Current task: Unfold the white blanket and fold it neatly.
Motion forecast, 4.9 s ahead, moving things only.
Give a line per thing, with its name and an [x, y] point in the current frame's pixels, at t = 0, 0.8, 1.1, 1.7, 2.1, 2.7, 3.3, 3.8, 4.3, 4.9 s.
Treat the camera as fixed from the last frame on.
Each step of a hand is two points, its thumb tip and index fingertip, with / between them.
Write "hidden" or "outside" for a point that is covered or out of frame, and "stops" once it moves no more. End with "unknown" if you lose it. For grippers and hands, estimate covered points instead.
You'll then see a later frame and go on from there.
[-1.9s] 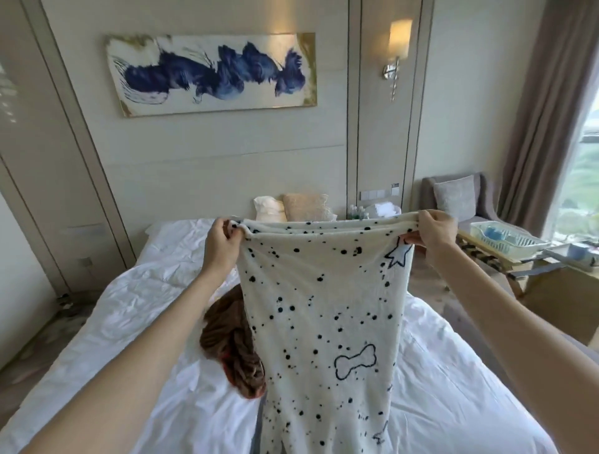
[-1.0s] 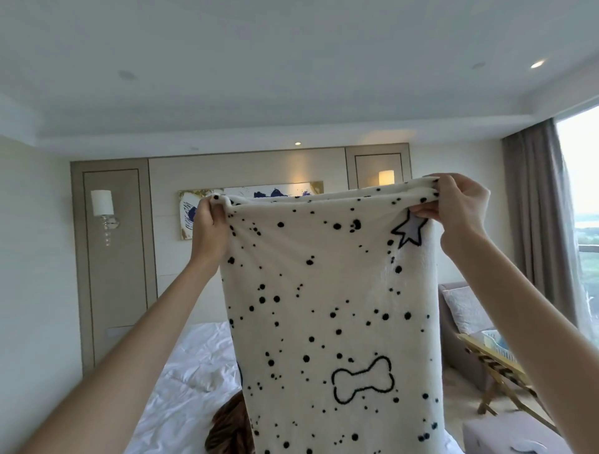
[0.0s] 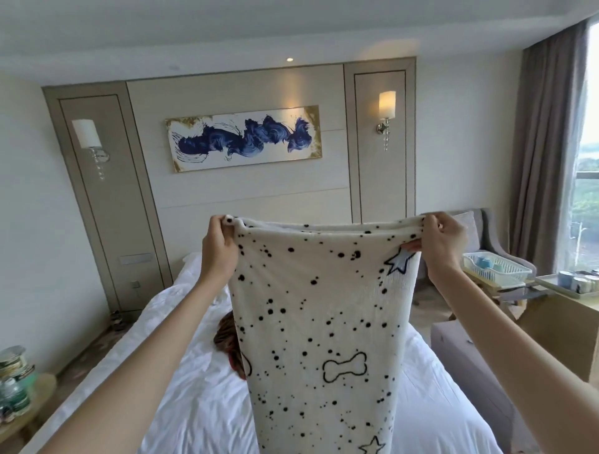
white patterned blanket: [323, 332] [307, 248] [309, 265] [316, 306] [321, 330] [319, 339] [318, 357] [320, 366] [315, 367] [316, 371]
left hand: [228, 219]/[231, 223] [251, 189]/[254, 192] [270, 222]/[272, 224] [286, 277]/[286, 279] [294, 300]/[293, 305] [296, 345]/[291, 346] [298, 383]/[296, 400] [296, 433]/[291, 436] [307, 427]/[311, 424] [312, 425]/[304, 427]
right hand: [430, 222]/[417, 220] [351, 187]/[345, 183] [343, 220]/[339, 217] [336, 278]/[336, 274] [337, 302]/[343, 298] [341, 353]/[352, 352] [351, 406]/[354, 413] [356, 452]/[371, 433] [319, 448]/[320, 431] [343, 420]/[339, 409]

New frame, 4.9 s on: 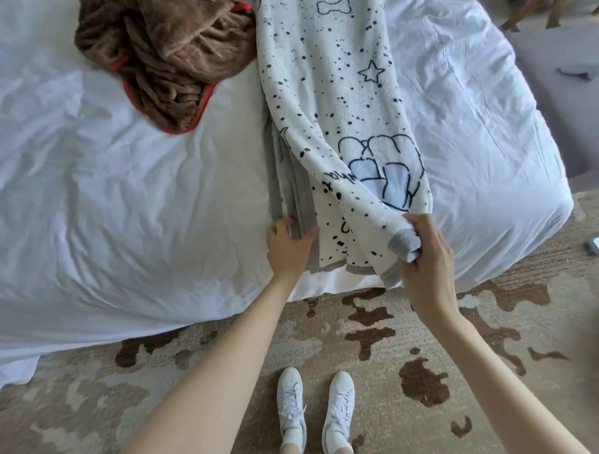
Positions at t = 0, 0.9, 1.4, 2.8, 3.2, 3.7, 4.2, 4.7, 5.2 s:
white patterned blanket: [337, 131] [338, 129] [341, 129] [349, 135] [353, 136] [342, 138] [341, 140] [352, 128] [377, 60]
left hand: [318, 226]/[300, 224] [314, 226]/[314, 231] [293, 229]/[278, 225] [321, 232]/[302, 240] [294, 243]/[293, 253] [307, 245]/[290, 245] [304, 251]/[280, 255] [303, 269]/[293, 269] [292, 174]/[279, 188]
right hand: [404, 245]/[402, 226] [350, 259]/[346, 230] [453, 265]/[450, 239] [427, 214]/[416, 200] [410, 213]/[397, 204] [339, 283]/[324, 265] [393, 245]/[430, 233] [428, 266]/[425, 266] [485, 173]/[494, 187]

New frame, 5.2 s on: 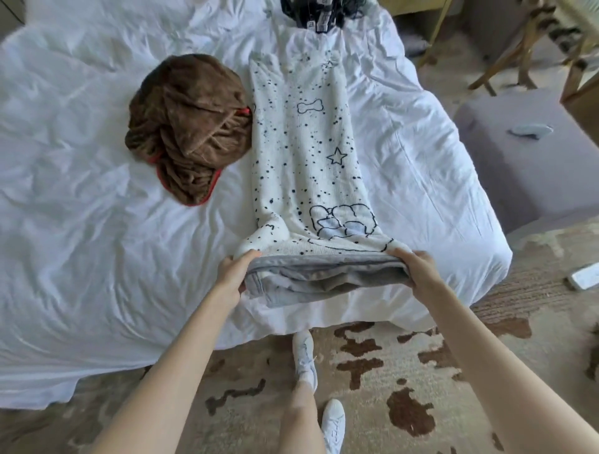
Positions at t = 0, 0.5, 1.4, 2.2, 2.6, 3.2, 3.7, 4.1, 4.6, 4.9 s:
white patterned blanket: [314, 183] [304, 141] [306, 135] [306, 133] [307, 138] [305, 140] [304, 125] [300, 101] stops
left hand: [262, 253]/[256, 259] [257, 183]/[255, 187] [255, 172]/[250, 171] [257, 171]/[249, 185] [266, 188]/[265, 203] [270, 201]/[258, 211] [260, 176]/[250, 190] [240, 120]/[243, 132] [265, 114]/[254, 115] [257, 105]/[256, 115]
right hand: [388, 252]/[391, 262] [371, 176]/[373, 179] [362, 170]/[369, 169] [358, 147]/[360, 147] [356, 169]/[357, 169] [356, 203]/[358, 205] [363, 172]/[370, 175] [361, 110]/[360, 124] [338, 111]/[342, 116] [345, 106]/[345, 114]

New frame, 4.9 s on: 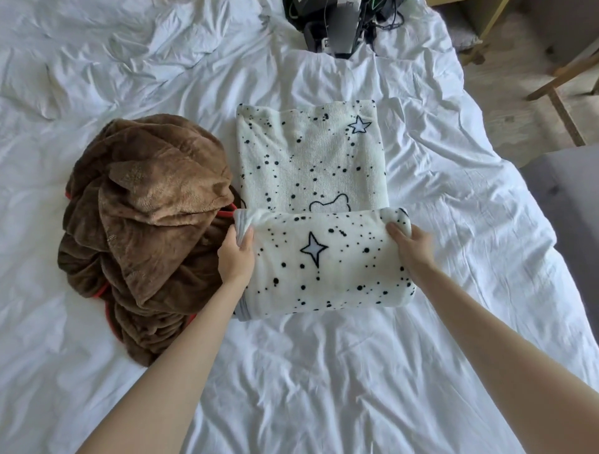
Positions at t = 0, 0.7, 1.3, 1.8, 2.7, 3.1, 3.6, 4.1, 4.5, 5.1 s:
white patterned blanket: [318, 213] [315, 207] [316, 210] [314, 203] [327, 252] [324, 234] [323, 236] [327, 237] [335, 244] [438, 290]
left hand: [247, 226]/[247, 232] [304, 226]/[304, 200] [286, 254]/[286, 233] [282, 296]/[289, 247] [269, 255]/[279, 227] [284, 199]/[289, 180] [300, 211]/[296, 186] [275, 211]/[258, 189] [281, 219]/[258, 208] [389, 266]/[366, 246]
right hand: [390, 224]/[388, 234] [340, 217]/[341, 192] [368, 250]/[365, 233] [370, 276]/[352, 255] [377, 256]/[369, 246] [370, 182]/[366, 173] [347, 207]/[350, 182] [386, 222]/[414, 211] [410, 231]/[408, 237] [562, 299]/[556, 315]

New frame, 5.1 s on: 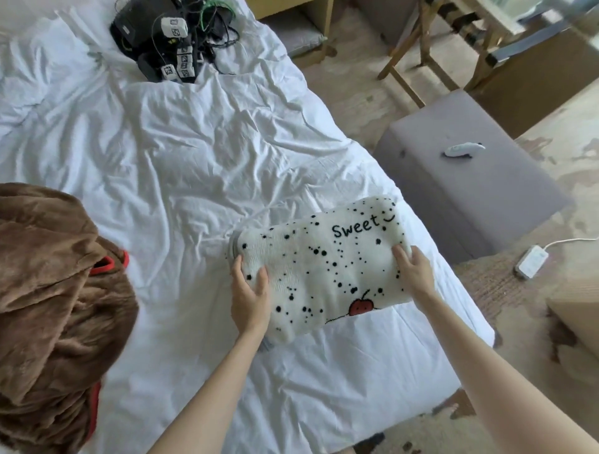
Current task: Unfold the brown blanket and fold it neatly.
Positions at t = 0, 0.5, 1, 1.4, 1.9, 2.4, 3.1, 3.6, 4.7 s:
white patterned blanket: [323, 269] [302, 275] stops
brown blanket with red trim: [56, 309] [56, 309] [56, 309] [24, 308] [0, 316] outside outside outside outside
left hand: [261, 267]/[240, 256] [196, 266]/[196, 258] [37, 357]/[14, 344] [17, 366]/[9, 359] outside outside unknown
right hand: [396, 245]/[398, 259] [317, 235]/[337, 214] [143, 313]/[142, 295] [93, 301]/[83, 275] [51, 304]/[47, 310] outside unknown

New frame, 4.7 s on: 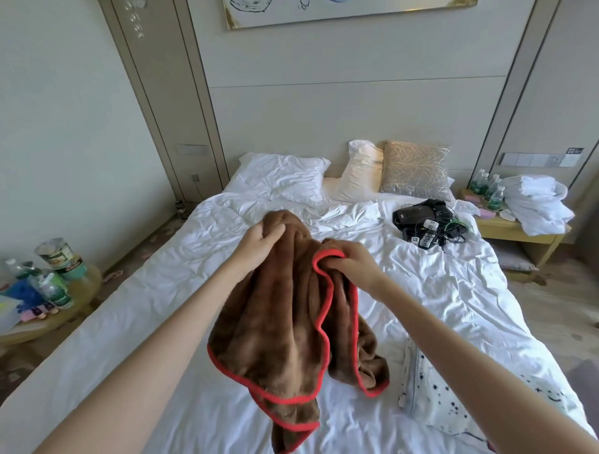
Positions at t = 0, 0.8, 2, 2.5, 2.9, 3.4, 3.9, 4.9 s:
brown blanket with red trim: [292, 323] [306, 326] [285, 328] [261, 319] [281, 288] [307, 286] [298, 315] [297, 357]
left hand: [283, 222]/[286, 224] [262, 252]/[274, 257] [288, 245]/[290, 249] [191, 229]/[199, 235] [186, 208]/[189, 223] [322, 190]/[316, 178] [293, 211]/[301, 210] [301, 267]/[300, 232]
right hand: [326, 267]/[315, 260] [326, 249]/[339, 246] [300, 250]/[311, 249] [367, 335]/[367, 327] [382, 203]/[376, 205] [318, 129]/[318, 140] [367, 242]/[374, 248] [313, 269]/[300, 253]

